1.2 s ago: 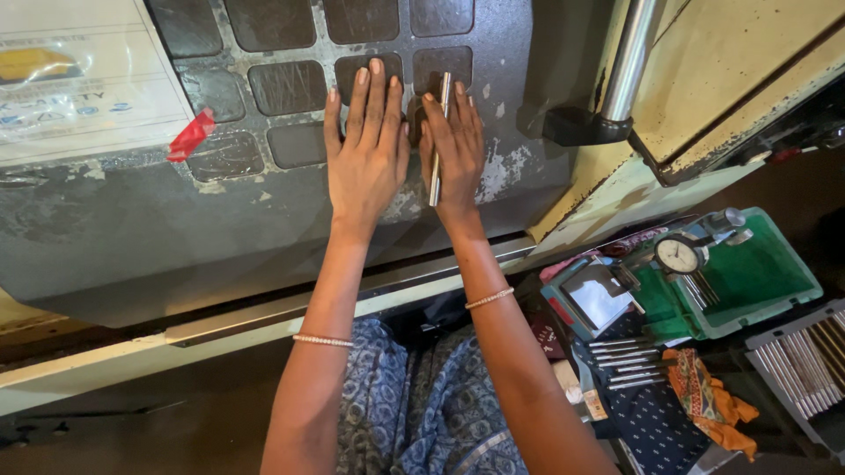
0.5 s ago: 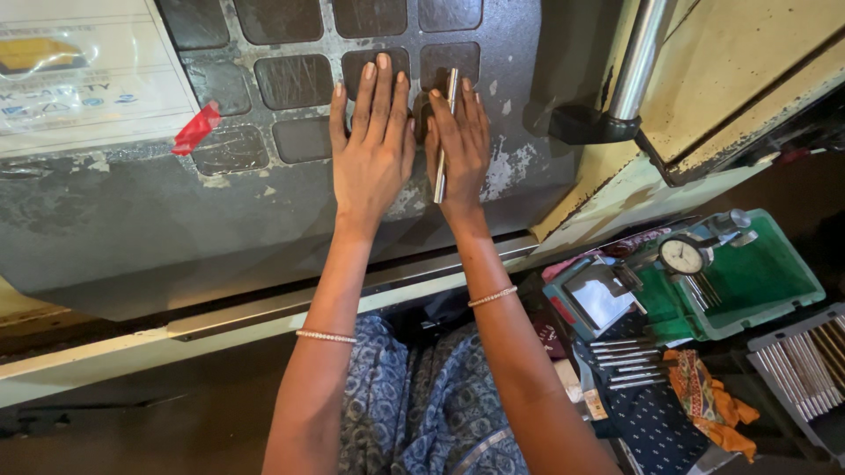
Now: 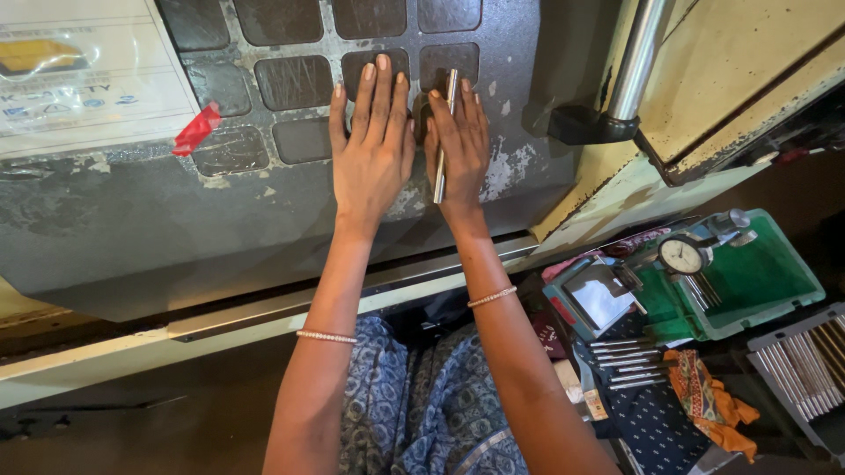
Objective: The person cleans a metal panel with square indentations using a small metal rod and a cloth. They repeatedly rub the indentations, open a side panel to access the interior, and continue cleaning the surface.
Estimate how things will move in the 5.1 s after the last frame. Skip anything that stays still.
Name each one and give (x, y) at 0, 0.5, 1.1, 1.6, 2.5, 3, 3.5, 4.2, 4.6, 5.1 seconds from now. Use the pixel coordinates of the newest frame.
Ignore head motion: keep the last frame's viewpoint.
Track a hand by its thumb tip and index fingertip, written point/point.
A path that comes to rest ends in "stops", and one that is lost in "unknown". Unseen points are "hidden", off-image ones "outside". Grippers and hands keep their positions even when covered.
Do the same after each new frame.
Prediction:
small shiny metal rod: (445, 136) (446, 135) (446, 136) (448, 137) (602, 257) (630, 283) (614, 290) (610, 293) (600, 294) (598, 295)
right hand: (431, 121)/(436, 94) (432, 121)/(436, 93) (432, 120)/(436, 94) (433, 122)/(439, 94) (608, 235)/(595, 247) (644, 271)/(627, 262) (629, 280)/(610, 273) (624, 283)/(605, 275) (615, 283)/(595, 277) (612, 283)/(594, 277)

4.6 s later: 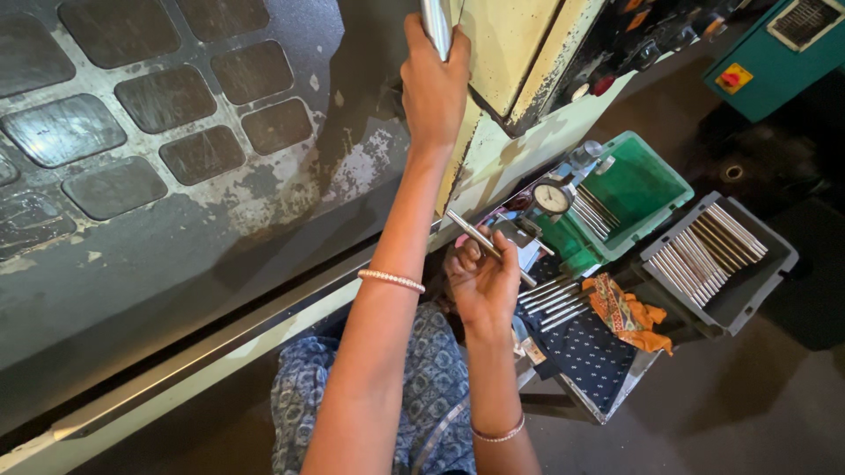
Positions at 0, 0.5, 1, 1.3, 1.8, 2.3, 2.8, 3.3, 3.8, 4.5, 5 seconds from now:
left hand: (456, 31)/(431, 20) (467, 31)/(445, 30) (463, 31)/(443, 32) (465, 32)/(444, 29) (468, 30)/(444, 24) (466, 33)/(443, 25) (465, 34)/(443, 24) (462, 36)/(441, 30) (462, 35)/(442, 33) (463, 35)/(442, 32) (465, 35)/(442, 24)

